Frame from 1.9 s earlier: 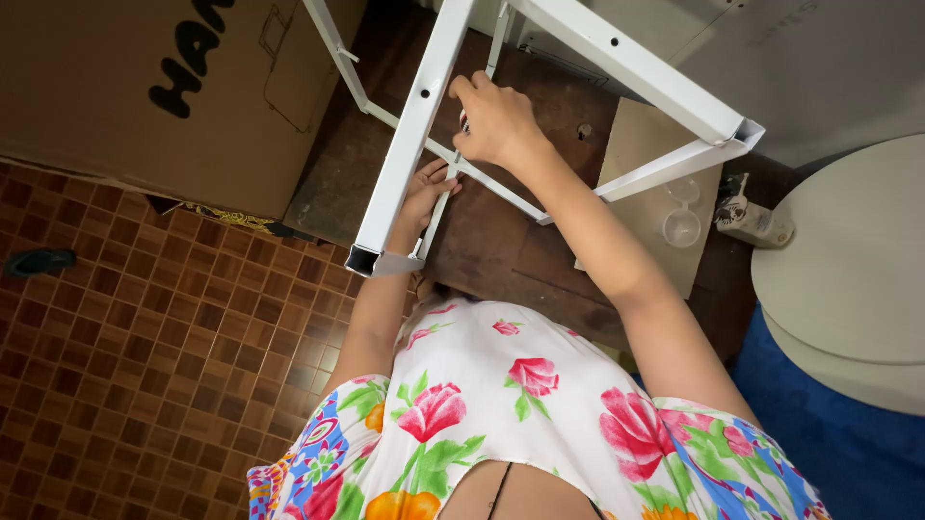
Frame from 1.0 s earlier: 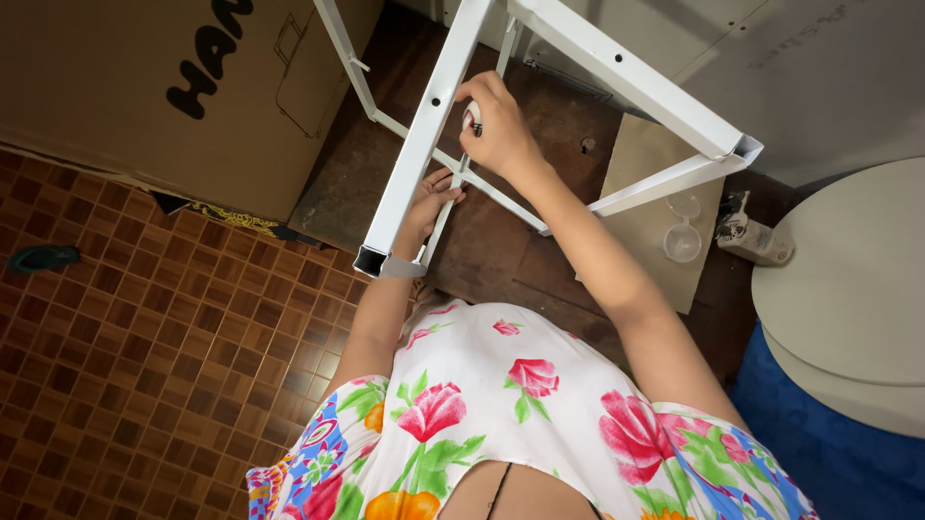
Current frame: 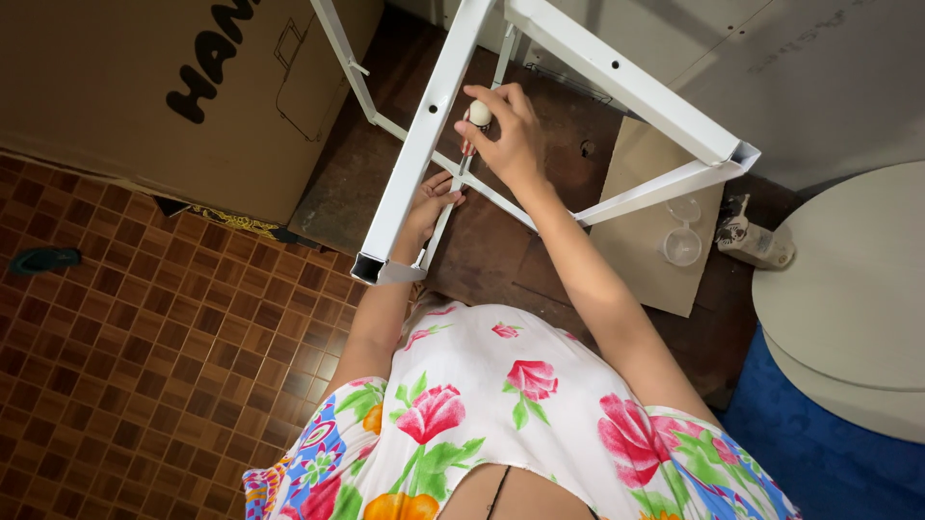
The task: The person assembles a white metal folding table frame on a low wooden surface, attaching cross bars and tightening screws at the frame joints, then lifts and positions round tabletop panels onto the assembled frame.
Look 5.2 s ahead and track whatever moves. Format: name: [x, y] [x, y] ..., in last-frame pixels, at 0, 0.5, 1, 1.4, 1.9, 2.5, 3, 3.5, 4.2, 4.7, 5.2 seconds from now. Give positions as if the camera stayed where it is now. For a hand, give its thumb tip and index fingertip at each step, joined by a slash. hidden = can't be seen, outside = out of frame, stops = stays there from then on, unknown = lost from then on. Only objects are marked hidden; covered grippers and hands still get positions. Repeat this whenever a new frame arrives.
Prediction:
red and white screwdriver: [476, 127] [472, 149] [477, 154] [472, 136] [464, 134] [470, 135] [469, 139] [470, 151] [472, 134] [476, 134] [476, 140]
right hand: [463, 128]/[474, 98] [467, 126]/[468, 103] [469, 139]/[480, 115] [464, 130]/[460, 107] [455, 140]/[454, 113] [454, 136]/[462, 106] [464, 143]/[462, 102] [460, 130]/[460, 107] [464, 136]/[454, 107] [461, 135]/[475, 109] [475, 144]/[464, 116]

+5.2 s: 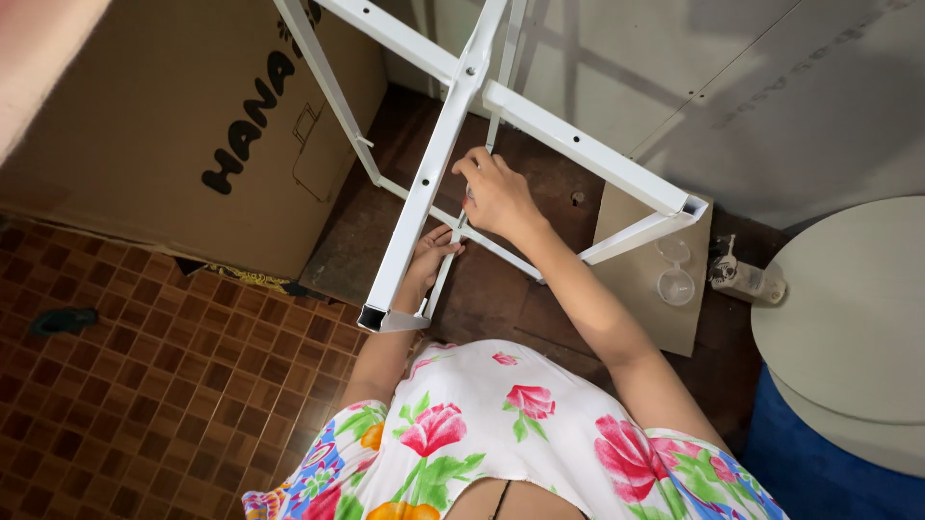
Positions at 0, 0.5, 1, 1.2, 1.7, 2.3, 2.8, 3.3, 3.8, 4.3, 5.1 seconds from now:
red and white screwdriver: [470, 194] [470, 194] [474, 201] [473, 201] [486, 243] [498, 283] hidden hidden hidden hidden [505, 268]
right hand: [469, 197]/[458, 173] [457, 192]/[466, 167] [472, 201]/[470, 170] [468, 201]/[478, 176] [495, 257]/[488, 239] [509, 309]/[503, 296] [469, 250]/[472, 243] [461, 222]/[462, 220] [459, 220]/[462, 223] [454, 227]/[460, 223] [475, 223]/[478, 220]

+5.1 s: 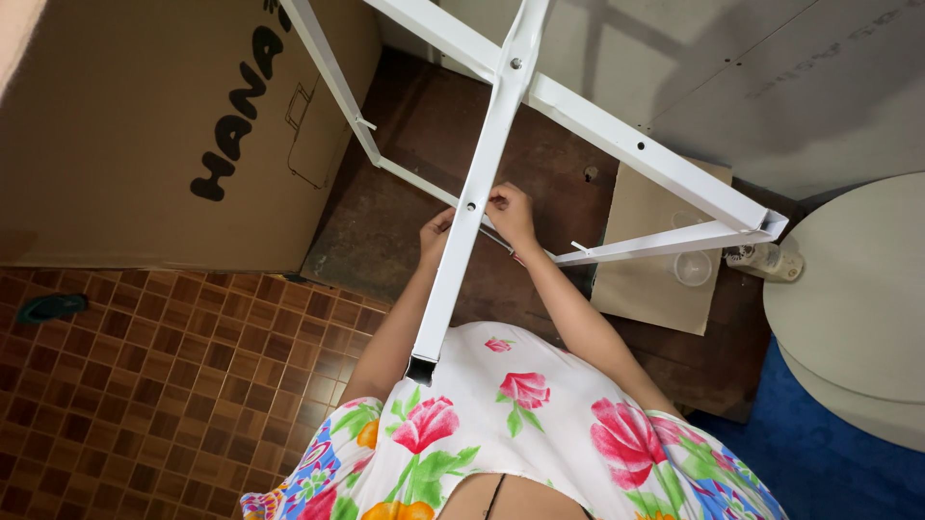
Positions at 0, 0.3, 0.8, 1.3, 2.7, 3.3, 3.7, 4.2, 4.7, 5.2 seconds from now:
left hand: [464, 220]/[462, 209] [463, 220]/[459, 209] [460, 218]/[457, 210] [406, 226]/[402, 217] [605, 336]/[630, 313] [558, 326]/[566, 306] [549, 328]/[558, 304] [543, 326]/[552, 308] [438, 321]/[424, 321] [468, 340]/[415, 273]
right hand: [482, 201]/[486, 198] [482, 202]/[482, 195] [480, 205]/[479, 198] [501, 215]/[499, 212] [601, 316]/[590, 315] [660, 269]/[660, 265] [672, 262]/[670, 257] [674, 256]/[669, 253] [686, 264]/[684, 260] [689, 271]/[705, 224]

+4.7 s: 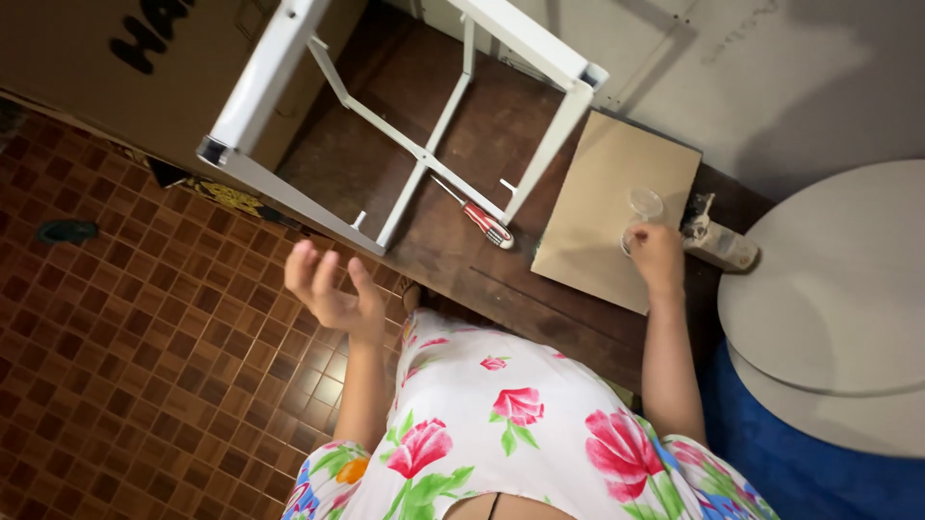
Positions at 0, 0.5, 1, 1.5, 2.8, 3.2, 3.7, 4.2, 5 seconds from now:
white rectangular metal frame: [340, 108] [340, 108] [341, 82] [340, 64] [444, 72] [451, 61] [268, 26] [252, 37] [229, 7]
white rectangular metal frame: [448, 79] [448, 79] [441, 63] [488, 55] [573, 91] [582, 97] [582, 118] [671, 158] [669, 182]
left hand: [352, 254]/[333, 249] [366, 265]/[327, 203] [355, 248]/[362, 239] [292, 218]/[316, 219] [243, 136]/[283, 125] [297, 165]/[319, 159] [228, 151]/[267, 156] [226, 166]/[256, 175] [179, 104]/[222, 120]
right hand: [632, 235]/[631, 231] [593, 216]/[613, 172] [579, 163]/[565, 169] [653, 142]/[627, 146] [752, 254]/[713, 246] [753, 224]/[702, 230] [779, 234]/[729, 239] [866, 375]/[794, 361] [830, 371]/[767, 360]

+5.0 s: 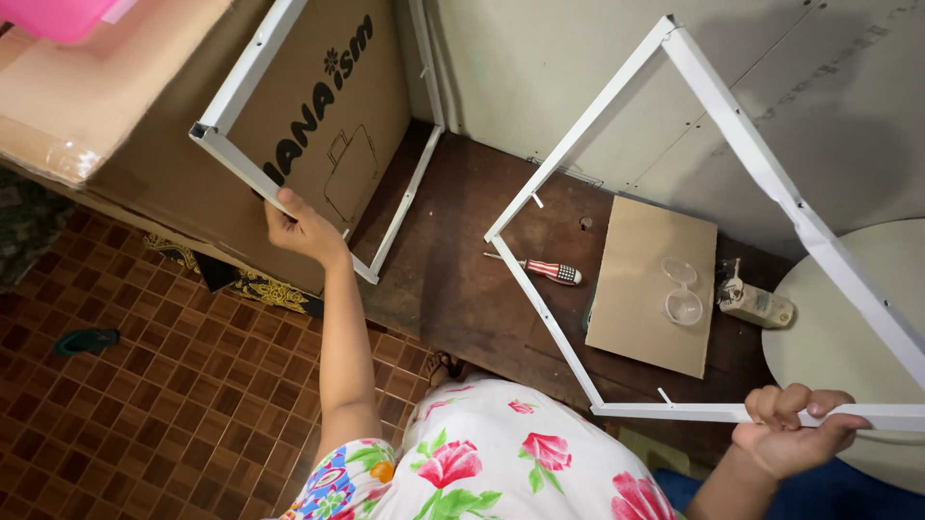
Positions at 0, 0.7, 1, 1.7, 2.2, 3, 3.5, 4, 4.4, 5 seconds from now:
white rectangular metal frame: [694, 253] [668, 237] [636, 209] [621, 215] [576, 217] [511, 216] [483, 208] [470, 167] [454, 161] [462, 153]
left hand: [280, 193]/[303, 205] [361, 275]/[342, 267] [439, 255]/[450, 241] [447, 149]/[446, 133] [559, 149]/[542, 113] [522, 195]/[492, 151] [488, 176]/[482, 158] [487, 307]/[517, 235] [526, 318]/[512, 270] [519, 314]/[519, 273]
right hand: [868, 423]/[805, 417] [842, 394]/[780, 394] [760, 377]/[715, 378] [595, 341]/[586, 327] [542, 327]/[541, 311] [532, 333]/[526, 311] [480, 323]/[487, 295] [470, 303]/[477, 288] [496, 264]/[509, 271] [490, 290]/[532, 307]

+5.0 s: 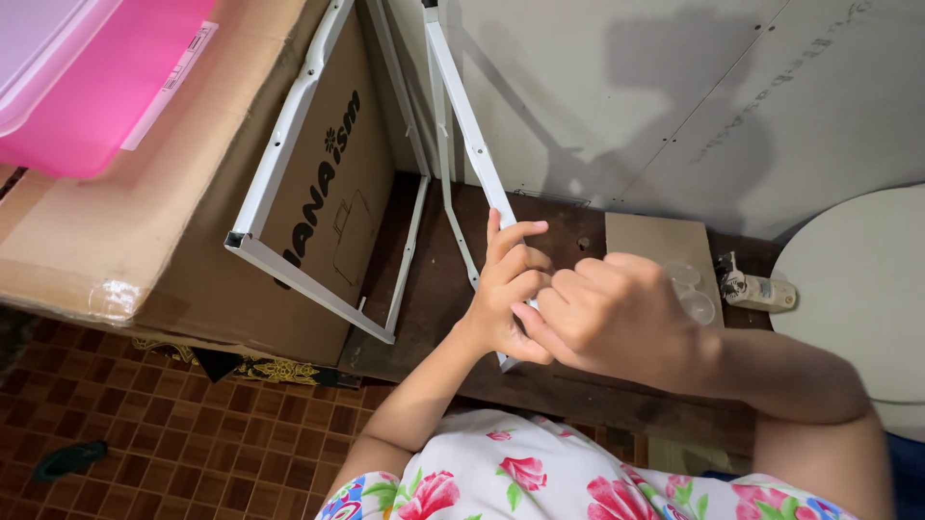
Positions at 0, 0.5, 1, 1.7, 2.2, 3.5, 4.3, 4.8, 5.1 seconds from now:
white rectangular metal frame: [474, 188] [481, 175] [481, 190] [490, 181] [492, 181] [487, 166] [494, 179] stops
left hand: [552, 328]/[545, 290] [549, 296]/[539, 262] [538, 283]/[532, 230] [542, 285]/[504, 203] [545, 279]/[540, 234] [552, 287]/[547, 235] [553, 289]/[552, 247] [548, 298]/[551, 246] [551, 287]/[547, 243]
right hand: [529, 309]/[572, 318] [512, 270]/[550, 275] [485, 293]/[538, 282] [490, 296]/[540, 277] [514, 265]/[536, 264] [549, 298]/[542, 285] [570, 307]/[546, 307] [569, 319]/[543, 312] [564, 312]/[565, 300]

